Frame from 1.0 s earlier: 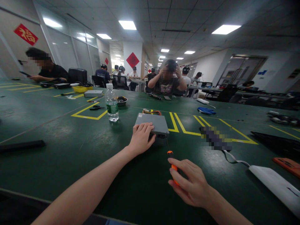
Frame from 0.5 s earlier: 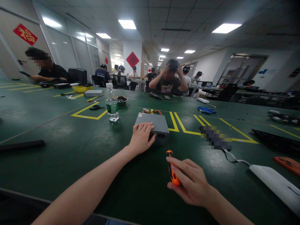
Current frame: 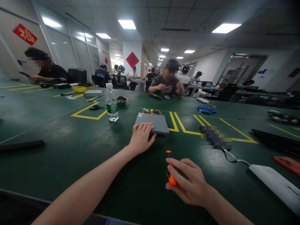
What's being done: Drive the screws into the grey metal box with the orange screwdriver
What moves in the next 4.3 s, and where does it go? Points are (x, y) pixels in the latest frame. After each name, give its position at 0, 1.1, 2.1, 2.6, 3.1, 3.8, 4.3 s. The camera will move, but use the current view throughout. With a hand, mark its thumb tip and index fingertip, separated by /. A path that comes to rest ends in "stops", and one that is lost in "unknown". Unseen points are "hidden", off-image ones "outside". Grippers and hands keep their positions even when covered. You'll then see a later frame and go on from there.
orange and black screwdriver: (170, 161) (169, 161) (170, 163) (162, 162) (167, 157) (161, 161) (157, 161)
right hand: (170, 183)/(168, 172) (169, 182)/(167, 172) (169, 186)/(168, 172) (162, 183)/(159, 170) (169, 175)/(165, 165) (158, 177)/(157, 169) (158, 186)/(152, 170)

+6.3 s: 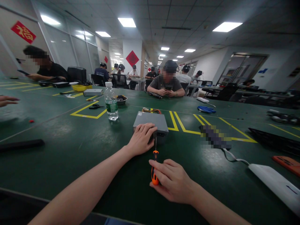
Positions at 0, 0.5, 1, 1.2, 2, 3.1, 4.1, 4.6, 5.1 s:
orange and black screwdriver: (155, 161) (156, 161) (157, 160) (157, 160) (159, 160) (165, 166) (169, 162) (173, 161) (168, 161)
right hand: (153, 185)/(153, 175) (155, 184)/(153, 172) (152, 185)/(153, 172) (155, 186)/(154, 169) (155, 183)/(153, 171) (163, 185)/(159, 173) (170, 183)/(163, 167) (169, 185)/(172, 170) (167, 187)/(164, 167)

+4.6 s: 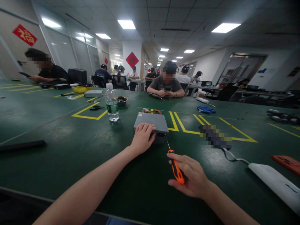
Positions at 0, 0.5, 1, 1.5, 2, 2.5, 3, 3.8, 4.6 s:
right hand: (170, 184)/(173, 169) (168, 186)/(165, 167) (169, 182)/(164, 168) (168, 175)/(170, 172) (169, 175)/(170, 170) (168, 172)/(167, 168) (174, 171)/(170, 169) (171, 167)/(172, 165) (172, 169)/(170, 166)

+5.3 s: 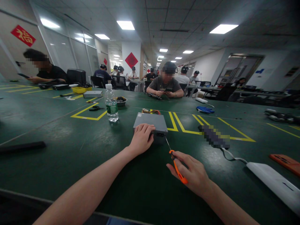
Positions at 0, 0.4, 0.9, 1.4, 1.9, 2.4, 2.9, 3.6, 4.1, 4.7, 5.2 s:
orange and black screwdriver: (175, 160) (175, 159) (175, 158) (174, 159) (172, 159) (169, 161) (165, 158) (158, 160) stops
right hand: (172, 165)/(173, 164) (174, 162)/(171, 160) (176, 173)/(169, 159) (172, 173)/(168, 165) (173, 176)/(169, 166) (171, 179)/(167, 169) (165, 172)/(162, 163) (157, 183)/(155, 167) (158, 181)/(153, 170) (156, 180)/(156, 172) (157, 180)/(156, 171)

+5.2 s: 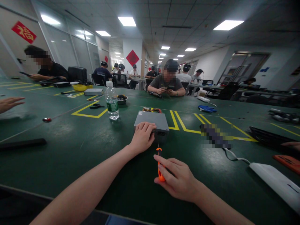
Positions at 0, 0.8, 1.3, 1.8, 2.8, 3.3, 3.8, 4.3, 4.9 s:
right hand: (158, 179)/(157, 170) (160, 182)/(155, 165) (159, 183)/(155, 166) (159, 183)/(156, 165) (159, 182)/(157, 165) (157, 184)/(157, 166) (159, 182)/(159, 164) (159, 181)/(161, 167) (158, 183)/(160, 164)

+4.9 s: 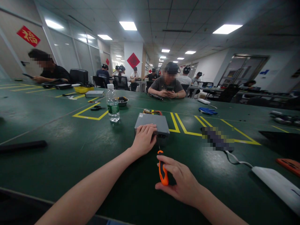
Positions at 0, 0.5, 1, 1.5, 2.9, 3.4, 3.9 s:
orange and black screwdriver: (162, 161) (162, 161) (165, 162) (176, 161) stops
right hand: (159, 187)/(161, 168) (160, 184)/(161, 170) (165, 182)/(161, 167) (176, 177)/(171, 166) (175, 166)/(173, 164) (179, 164)/(176, 161) (179, 169)/(173, 163)

